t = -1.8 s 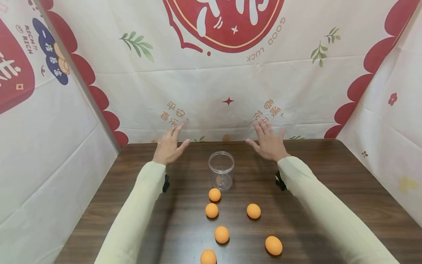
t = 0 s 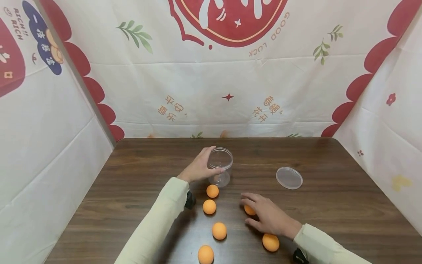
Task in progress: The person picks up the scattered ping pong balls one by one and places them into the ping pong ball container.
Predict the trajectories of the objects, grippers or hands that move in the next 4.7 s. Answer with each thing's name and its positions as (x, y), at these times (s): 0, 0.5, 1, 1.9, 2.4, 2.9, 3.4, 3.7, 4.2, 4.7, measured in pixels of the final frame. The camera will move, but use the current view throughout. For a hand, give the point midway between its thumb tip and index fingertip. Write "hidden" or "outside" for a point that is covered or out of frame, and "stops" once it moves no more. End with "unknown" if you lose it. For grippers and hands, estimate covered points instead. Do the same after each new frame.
orange ping pong ball: (251, 208) (251, 209) (252, 209) (250, 192) (246, 171) (238, 154) (229, 150) (227, 151) (223, 156) (222, 157)
right hand: (248, 211) (250, 213) (252, 212) (249, 194) (245, 173) (238, 156) (231, 152) (230, 153) (225, 158) (225, 157)

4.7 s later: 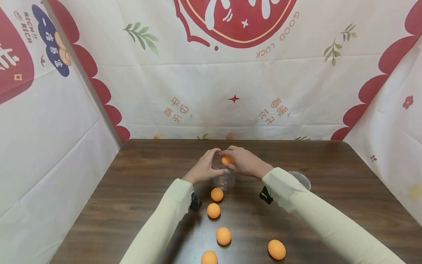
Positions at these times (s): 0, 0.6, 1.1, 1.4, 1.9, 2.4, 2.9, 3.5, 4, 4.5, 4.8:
orange ping pong ball: (228, 160) (229, 176) stops
orange ping pong ball: (276, 249) (276, 249) (276, 249) (276, 249) (276, 249) (276, 249) (276, 249) (276, 250) (270, 243) (259, 225) (253, 206)
right hand: (230, 160) (230, 161) (230, 162) (238, 164) (248, 191) (261, 231) (263, 254) (271, 257) (269, 249) (258, 230) (253, 213)

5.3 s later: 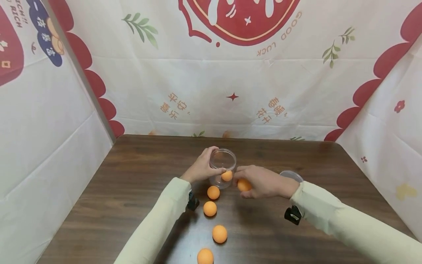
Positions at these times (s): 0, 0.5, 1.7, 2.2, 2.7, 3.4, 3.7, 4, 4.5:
orange ping pong ball: (244, 185) (231, 156) (220, 159) (216, 177) stops
right hand: (245, 192) (233, 162) (223, 164) (223, 164) (223, 164) (227, 162) (232, 167) (234, 182) (230, 220)

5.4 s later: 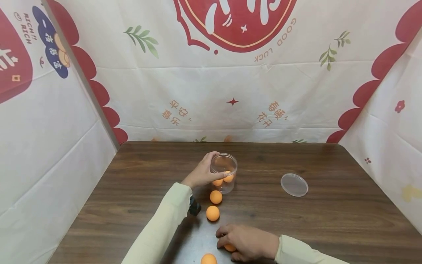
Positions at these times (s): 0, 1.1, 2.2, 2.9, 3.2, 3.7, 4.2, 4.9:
orange ping pong ball: (230, 244) (240, 221) (228, 156) (225, 162) (225, 163) (224, 163) (224, 163) (223, 172)
right hand: (231, 254) (243, 230) (229, 163) (225, 168) stops

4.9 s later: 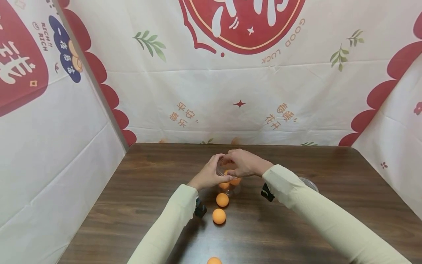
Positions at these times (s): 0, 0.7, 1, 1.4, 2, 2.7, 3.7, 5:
orange ping pong ball: (229, 175) (233, 184) stops
left hand: (236, 166) (236, 166) (236, 167) (236, 166) (236, 167) (236, 167) (222, 174) outside
right hand: (231, 170) (232, 169) (236, 166) (241, 168) stops

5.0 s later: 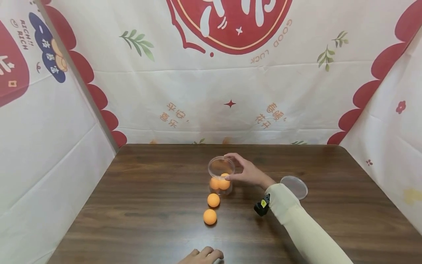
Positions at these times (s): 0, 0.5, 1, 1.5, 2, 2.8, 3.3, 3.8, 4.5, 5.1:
orange ping pong ball: hidden hidden hidden (209, 232) (208, 199) (207, 160) (222, 160) (223, 165) (222, 169) (219, 171)
left hand: outside outside outside (223, 235) (221, 199) (217, 162) (233, 163) (235, 166) stops

